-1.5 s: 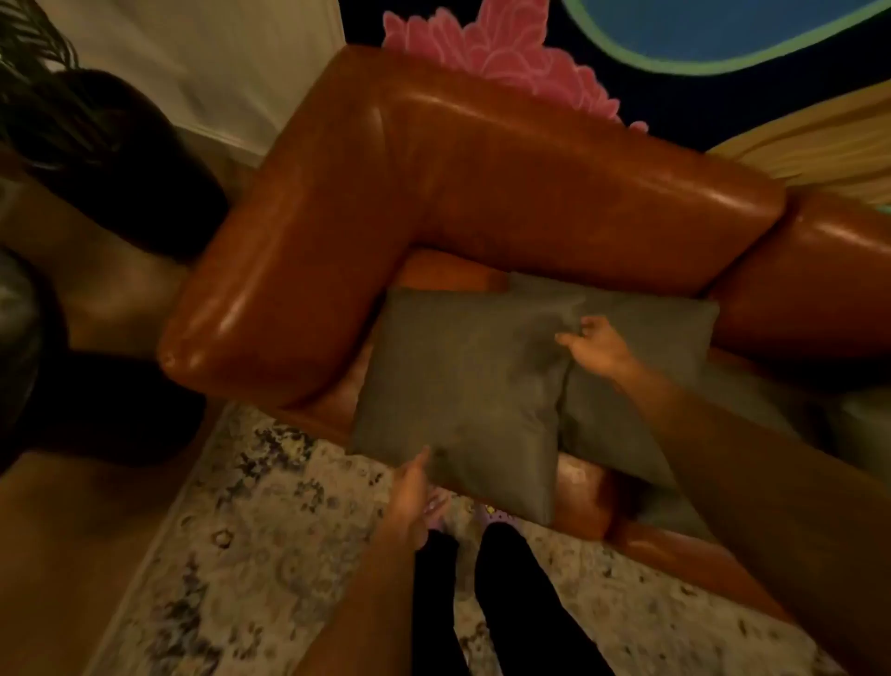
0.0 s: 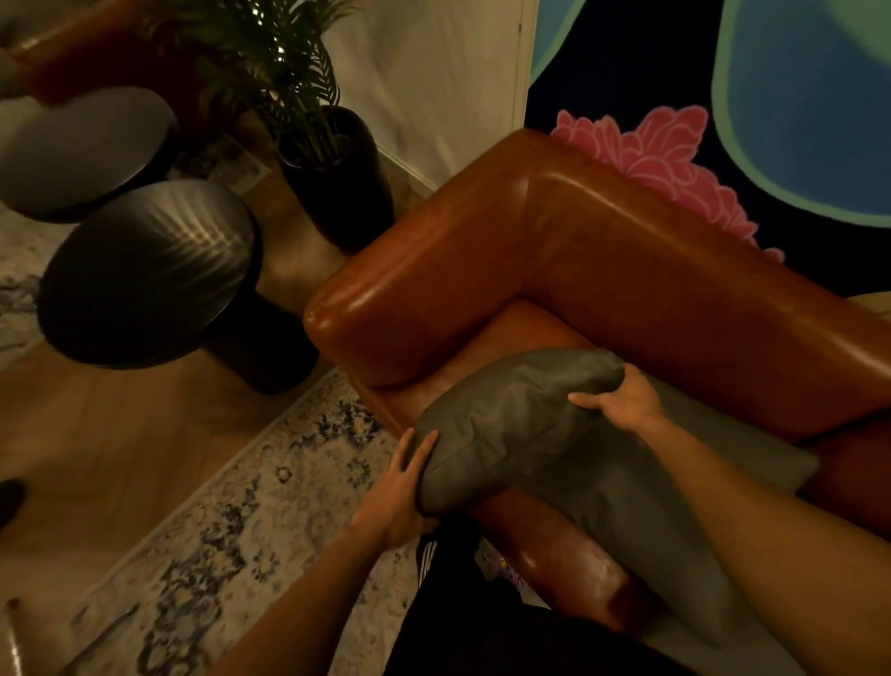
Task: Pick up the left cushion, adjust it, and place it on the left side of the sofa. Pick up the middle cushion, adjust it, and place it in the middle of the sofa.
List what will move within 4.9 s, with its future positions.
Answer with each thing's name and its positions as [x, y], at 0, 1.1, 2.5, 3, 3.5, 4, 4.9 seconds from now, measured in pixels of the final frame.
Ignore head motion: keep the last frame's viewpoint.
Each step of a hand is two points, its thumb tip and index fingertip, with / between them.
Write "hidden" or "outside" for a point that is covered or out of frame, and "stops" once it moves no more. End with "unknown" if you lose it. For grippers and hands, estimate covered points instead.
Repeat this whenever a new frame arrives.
gray square cushion: [508, 425] [454, 315] [445, 315] stops
gray square cushion: [654, 502] [654, 502] [654, 502] [654, 502] [654, 502] [656, 473] [761, 469]
left hand: [447, 524]/[436, 429] [381, 339]/[381, 297] [549, 302]/[553, 282] [599, 452]/[595, 444] [602, 429]/[591, 424] [588, 397]/[563, 414] [711, 470]/[689, 399]
right hand: [560, 397]/[598, 372] [512, 233]/[522, 229] [760, 364]/[747, 357] [833, 573]/[811, 567] [775, 511]/[764, 521] [747, 497]/[747, 516] outside

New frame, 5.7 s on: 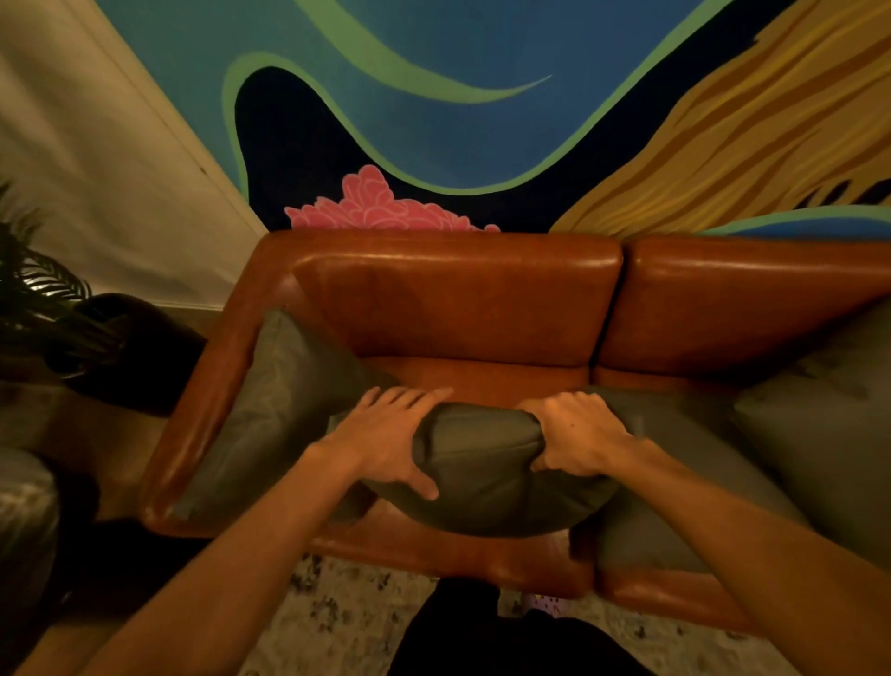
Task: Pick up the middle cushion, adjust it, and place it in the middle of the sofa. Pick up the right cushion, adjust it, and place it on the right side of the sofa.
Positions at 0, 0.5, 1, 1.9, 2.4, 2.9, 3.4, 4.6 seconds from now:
gray square cushion: [480, 467] [490, 368] [506, 355] [500, 337] [501, 339] [486, 340] stops
left hand: [438, 494]/[448, 389] [419, 349]/[438, 312] [449, 324]/[459, 291] [428, 275]/[415, 256] [415, 276]/[387, 262] [538, 332]/[537, 308] [762, 512]/[765, 492] [811, 415]/[782, 419]
right hand: [525, 471]/[509, 417] [542, 377]/[556, 325] [557, 327]/[580, 301] [576, 288]/[588, 289] [576, 280]/[609, 298] [674, 365]/[680, 360] outside outside

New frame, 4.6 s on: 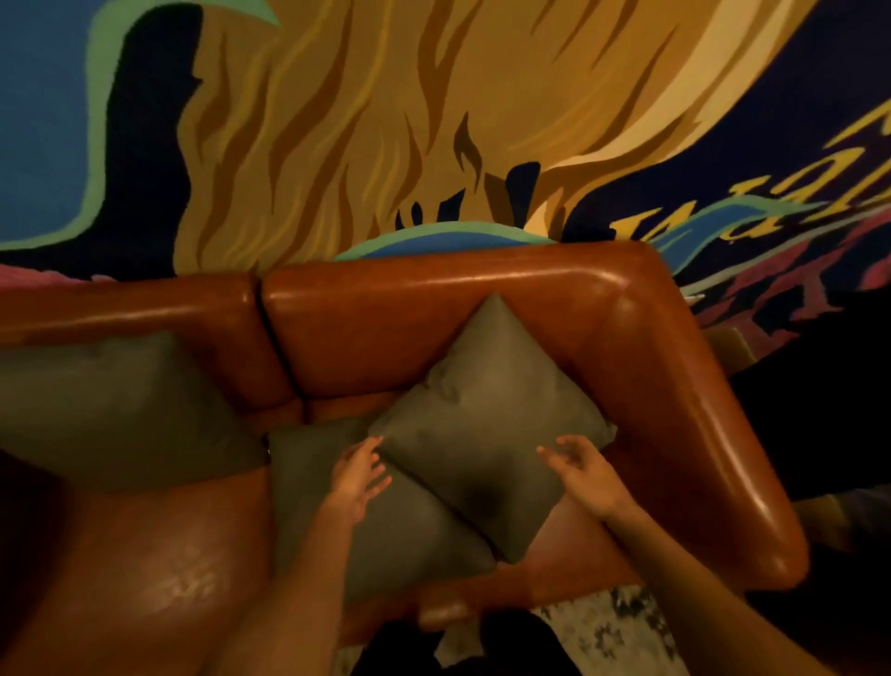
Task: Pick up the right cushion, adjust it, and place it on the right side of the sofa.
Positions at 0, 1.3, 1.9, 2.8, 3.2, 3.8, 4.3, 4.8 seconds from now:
gray square cushion: [494, 422] [502, 457] [525, 482] [576, 467] [575, 475] [583, 452] [602, 459] [597, 454]
left hand: [383, 440]/[377, 444] [450, 512]/[401, 484] [487, 593]/[443, 471] [544, 415]/[598, 399] [562, 428]/[608, 380] [617, 353]/[601, 332] [658, 351]/[646, 328] [649, 360]/[614, 344]
right hand: [538, 455]/[552, 450] [537, 390]/[533, 368] [589, 456]/[589, 433] [686, 568]/[725, 572] [686, 568]/[717, 521] [700, 554]/[721, 499] [698, 554]/[722, 518] [698, 550]/[719, 512]

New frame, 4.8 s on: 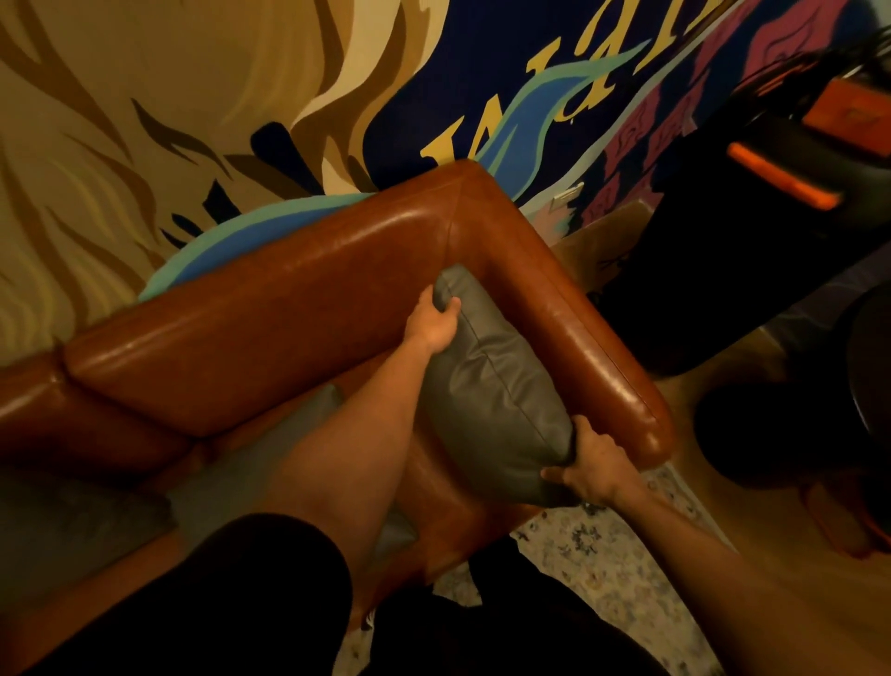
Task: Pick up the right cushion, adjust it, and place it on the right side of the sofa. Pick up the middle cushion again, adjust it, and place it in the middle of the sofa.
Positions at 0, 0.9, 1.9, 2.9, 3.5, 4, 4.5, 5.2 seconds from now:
gray square cushion: [494, 390] [500, 347] stops
gray square cushion: [271, 481] [271, 481] [271, 481] [261, 527] [279, 518] [291, 537] [260, 543] [222, 423]
left hand: [460, 296]/[435, 288] [354, 415]/[348, 401] [157, 598]/[163, 600] [193, 581]/[195, 574] [242, 568]/[207, 550] [277, 605]/[222, 543] [185, 653]/[160, 581] [109, 470]/[117, 405]
right hand: [539, 474]/[568, 422] [392, 427]/[397, 408] [202, 507]/[221, 480] [163, 498]/[225, 442] [293, 458]/[327, 416] [339, 496]/[277, 426] [297, 479]/[260, 439] [257, 407]/[255, 357]

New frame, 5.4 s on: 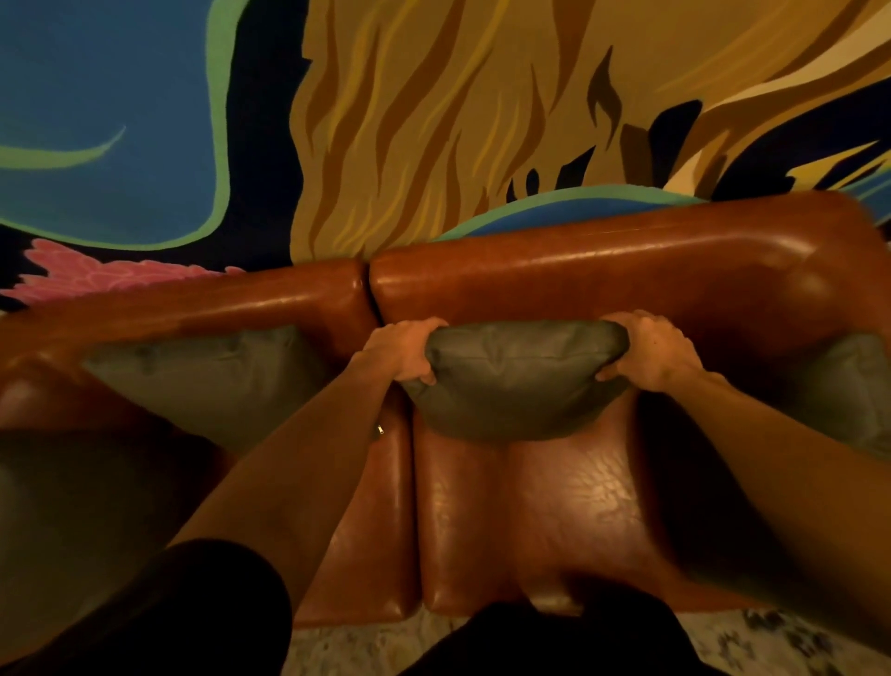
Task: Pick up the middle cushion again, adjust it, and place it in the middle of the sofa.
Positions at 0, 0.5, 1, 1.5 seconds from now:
gray square cushion: [518, 376] [513, 363] [513, 353] [510, 346]
left hand: [437, 383]/[445, 324] [407, 327]/[412, 311] [418, 319]/[418, 302] [418, 317]/[397, 292]
right hand: [594, 383]/[598, 325] [593, 324]/[609, 317] [615, 297]/[620, 307] [607, 300]/[610, 301]

